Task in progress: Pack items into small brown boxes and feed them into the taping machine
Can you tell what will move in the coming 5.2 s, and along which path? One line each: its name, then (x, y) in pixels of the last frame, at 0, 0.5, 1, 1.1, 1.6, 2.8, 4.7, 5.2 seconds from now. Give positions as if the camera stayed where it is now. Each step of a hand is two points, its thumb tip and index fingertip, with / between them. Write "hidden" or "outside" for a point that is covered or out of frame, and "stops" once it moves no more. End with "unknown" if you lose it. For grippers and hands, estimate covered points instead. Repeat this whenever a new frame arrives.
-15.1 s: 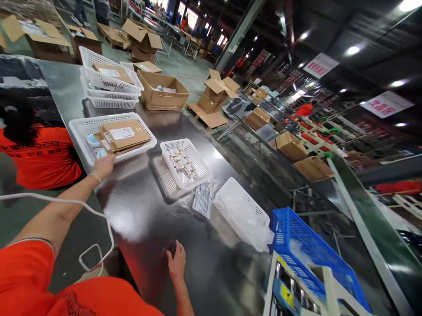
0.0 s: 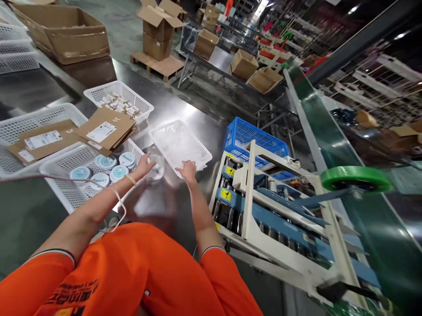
round white and blue tins: (151, 177) (152, 166) stops
clear bubble wrap pouch: (140, 179) (153, 163) stops
clear bubble wrap pouch: hidden (168, 161) (155, 158) (153, 161) (149, 180) (156, 193) (131, 212) (136, 205)

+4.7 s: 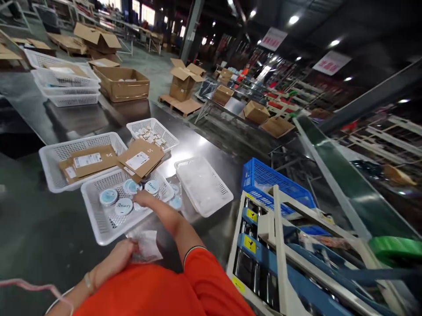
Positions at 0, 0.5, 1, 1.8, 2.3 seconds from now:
round white and blue tins: (140, 203) (142, 195) (165, 226) (175, 233) (181, 215)
clear bubble wrap pouch: (146, 246) (151, 238) (141, 233) (157, 234) (181, 212)
left hand: (133, 255)/(136, 260) (137, 241)/(140, 241) (155, 235)/(159, 227) (169, 240)/(179, 225) unknown
right hand: (130, 194)/(133, 196) (133, 200)/(144, 193) (158, 234)/(169, 221) (172, 237)/(173, 230) (204, 195)/(204, 187)

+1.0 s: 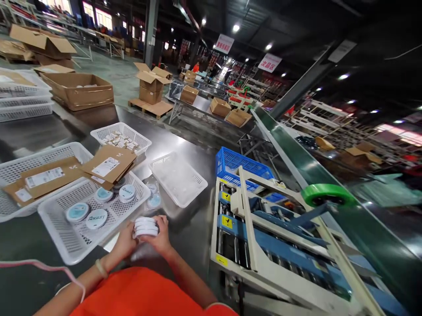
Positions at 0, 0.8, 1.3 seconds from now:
round white and blue tins: (146, 227) (157, 232) (162, 212)
clear bubble wrap pouch: (122, 241) (139, 237) (161, 209)
left hand: (136, 239)/(140, 230) (151, 240)/(160, 222) unknown
right hand: (138, 236)/(149, 221) (154, 235)/(154, 229) (181, 188)/(180, 181)

